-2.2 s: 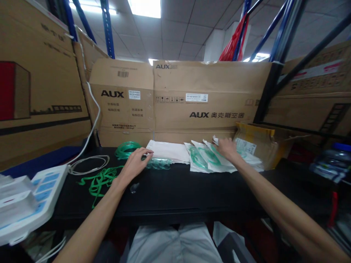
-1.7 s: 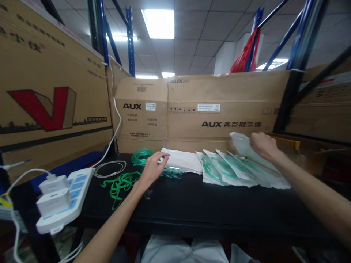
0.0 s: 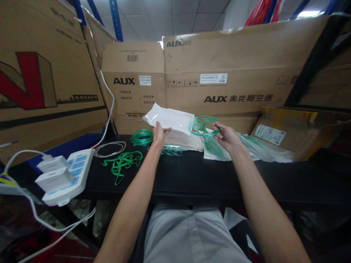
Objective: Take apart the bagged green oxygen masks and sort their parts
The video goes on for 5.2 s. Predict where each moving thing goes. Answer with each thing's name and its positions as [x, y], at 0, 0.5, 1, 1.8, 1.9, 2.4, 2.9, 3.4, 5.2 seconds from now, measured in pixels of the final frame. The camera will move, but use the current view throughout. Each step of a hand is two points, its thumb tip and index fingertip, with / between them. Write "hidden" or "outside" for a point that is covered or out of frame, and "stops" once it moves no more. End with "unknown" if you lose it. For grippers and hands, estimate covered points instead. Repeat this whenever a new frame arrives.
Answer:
white and clear plastic pouch: [170, 118] [183, 136] [182, 137] stops
coiled green oxygen tubing: [204, 126] [222, 112] [205, 130] [207, 179] [207, 178] [205, 178] [203, 178] [206, 174] [144, 125]
clear green oxygen mask: [205, 126] [224, 119] [207, 135] [200, 174] [199, 175] [200, 164] [194, 167] [172, 158] [167, 161]
green elastic strap: [203, 129] [223, 118] [209, 138] [207, 174] [207, 173] [204, 177] [197, 179] [179, 171] [177, 166]
left hand: [158, 121]/[164, 120] [168, 122]/[169, 130] [188, 135]/[184, 132] [203, 181]/[210, 170] [204, 184]/[210, 167] [213, 167]/[213, 166] [204, 174]/[205, 169] [181, 153]/[181, 158] [136, 126]/[135, 127]
right hand: [214, 121]/[215, 125] [234, 115]/[234, 118] [220, 129]/[221, 131] [217, 170]/[216, 171] [215, 178]/[217, 180] [215, 173]/[211, 171] [212, 174]/[206, 174] [214, 169]/[211, 167] unknown

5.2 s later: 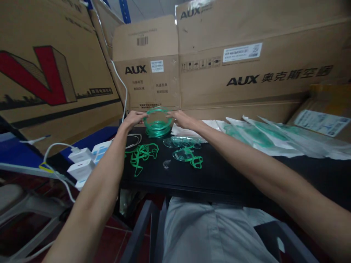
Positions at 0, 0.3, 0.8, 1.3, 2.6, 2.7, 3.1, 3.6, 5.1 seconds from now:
coiled green oxygen tubing: [158, 117] [157, 127] stops
clear green oxygen mask: [184, 154] [184, 154] [184, 155] [196, 146] [222, 164] [231, 167] [225, 164] [242, 161] [253, 160]
green elastic strap: [194, 159] [194, 159] [191, 161] [193, 162] [213, 179] [208, 182] [215, 181] [218, 180] [148, 149]
left hand: [150, 118]/[149, 119] [150, 119]/[146, 123] [183, 156]/[181, 150] [197, 140]/[203, 138] [202, 167]/[204, 170] [194, 165]/[196, 168] [217, 165]/[217, 158] [218, 164]/[219, 167] [155, 141]/[141, 133]

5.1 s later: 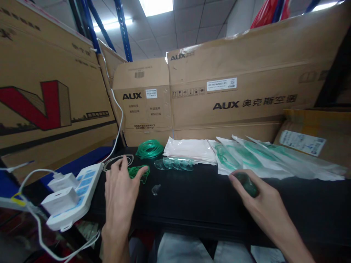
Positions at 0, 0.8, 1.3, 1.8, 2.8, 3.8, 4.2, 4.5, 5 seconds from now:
clear green oxygen mask: [245, 183] [213, 184] [215, 186] [215, 188] [221, 188] [222, 192] [229, 196] [235, 188] [229, 190]
green elastic strap: [137, 173] [131, 178] stops
small metal nose clip: hidden [208, 186] [208, 188] [209, 189] [214, 185] [215, 187] [221, 189] [223, 182] [216, 184]
left hand: [145, 164]/[131, 155] [207, 182]/[214, 185] [205, 186]/[208, 181] [207, 190]/[208, 184] [212, 190]/[213, 193] [214, 194]/[213, 194] [224, 199]/[226, 185] [228, 193]/[232, 179] [219, 192]/[223, 180]
right hand: [231, 178]/[232, 179] [212, 189]/[211, 167] [214, 186]/[210, 175] [213, 190]/[209, 179] [215, 187]/[210, 178] [215, 188]/[210, 179] [223, 186]/[219, 178] [230, 193]/[224, 173] [225, 194]/[219, 180]

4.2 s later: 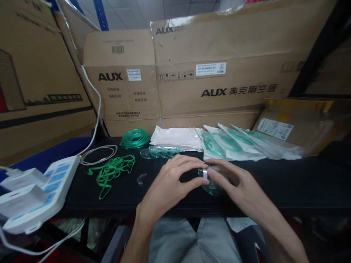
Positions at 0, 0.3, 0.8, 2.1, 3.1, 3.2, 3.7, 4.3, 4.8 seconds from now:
clear green oxygen mask: [212, 180] [225, 173] [217, 175] [200, 178] [174, 146] [172, 147] [171, 150] [170, 150] [177, 150]
small metal nose clip: [205, 174] [210, 167] [202, 169] [141, 179] stops
left hand: [208, 182]/[210, 169] [212, 177]/[216, 163] [203, 177]/[207, 165] [146, 184]/[149, 173] [165, 151]/[166, 146] [167, 150]/[169, 145] [168, 151]/[168, 146] [167, 150]/[167, 146] [170, 148]/[169, 141]
right hand: [208, 171]/[204, 163] [213, 177]/[209, 159] [209, 178]/[203, 165] [201, 176]/[199, 171] [181, 147]/[178, 139] [180, 148]/[177, 142] [179, 154]/[175, 147] [179, 155]/[176, 148] [210, 132]/[210, 131]

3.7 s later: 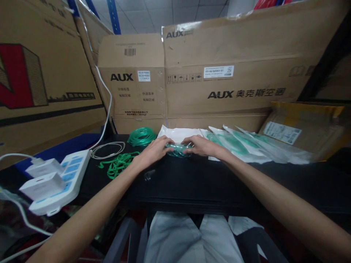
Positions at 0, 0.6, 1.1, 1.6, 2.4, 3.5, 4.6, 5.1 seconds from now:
white and clear plastic pouch: [282, 149] [282, 149] [282, 149] [278, 146] [208, 125] [199, 119] [182, 118] [186, 135]
coiled green oxygen tubing: hidden hidden hidden hidden [206, 127] [192, 116] [236, 114] [271, 106]
clear green oxygen mask: hidden hidden hidden hidden hidden [199, 117] [234, 107] [265, 92]
green elastic strap: hidden hidden hidden hidden hidden hidden [232, 112] [262, 102]
left hand: [174, 149]/[174, 145] [173, 149]/[173, 145] [177, 146]/[176, 140] [185, 148]/[188, 144] [200, 114]/[208, 123] [198, 125]/[196, 124] [166, 121]/[169, 120] [176, 132]/[175, 130]
right hand: [184, 153]/[181, 146] [184, 154]/[181, 147] [216, 133]/[216, 132] [260, 136]/[259, 140] [207, 123]/[203, 126] [215, 124]/[216, 123] [251, 109]/[250, 113] [294, 97]/[283, 101]

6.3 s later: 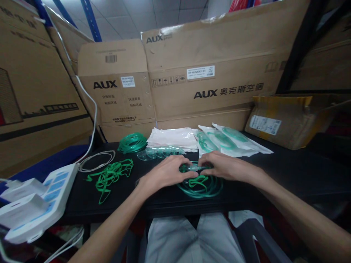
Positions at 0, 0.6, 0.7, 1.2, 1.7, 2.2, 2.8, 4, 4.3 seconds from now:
clear green oxygen mask: [190, 168] [184, 171] [185, 172] [183, 172] [163, 164] [164, 167] hidden [163, 183] [163, 183]
green elastic strap: [197, 181] [192, 186] [192, 185] [190, 191] [181, 179] [182, 178] [184, 179] stops
left hand: [198, 174]/[195, 167] [192, 170]/[191, 174] [192, 169]/[191, 176] [193, 177]/[192, 173] [175, 161]/[174, 166] [181, 167]/[173, 167] [185, 172]/[184, 168] [201, 165]/[201, 160] [204, 160]/[205, 158]
right hand: [199, 174]/[200, 171] [191, 172]/[190, 174] [192, 173]/[190, 175] [197, 172]/[192, 175] [199, 167]/[198, 165] [203, 168]/[202, 162] [204, 168]/[202, 165] [207, 164]/[197, 162] [209, 159]/[206, 158]

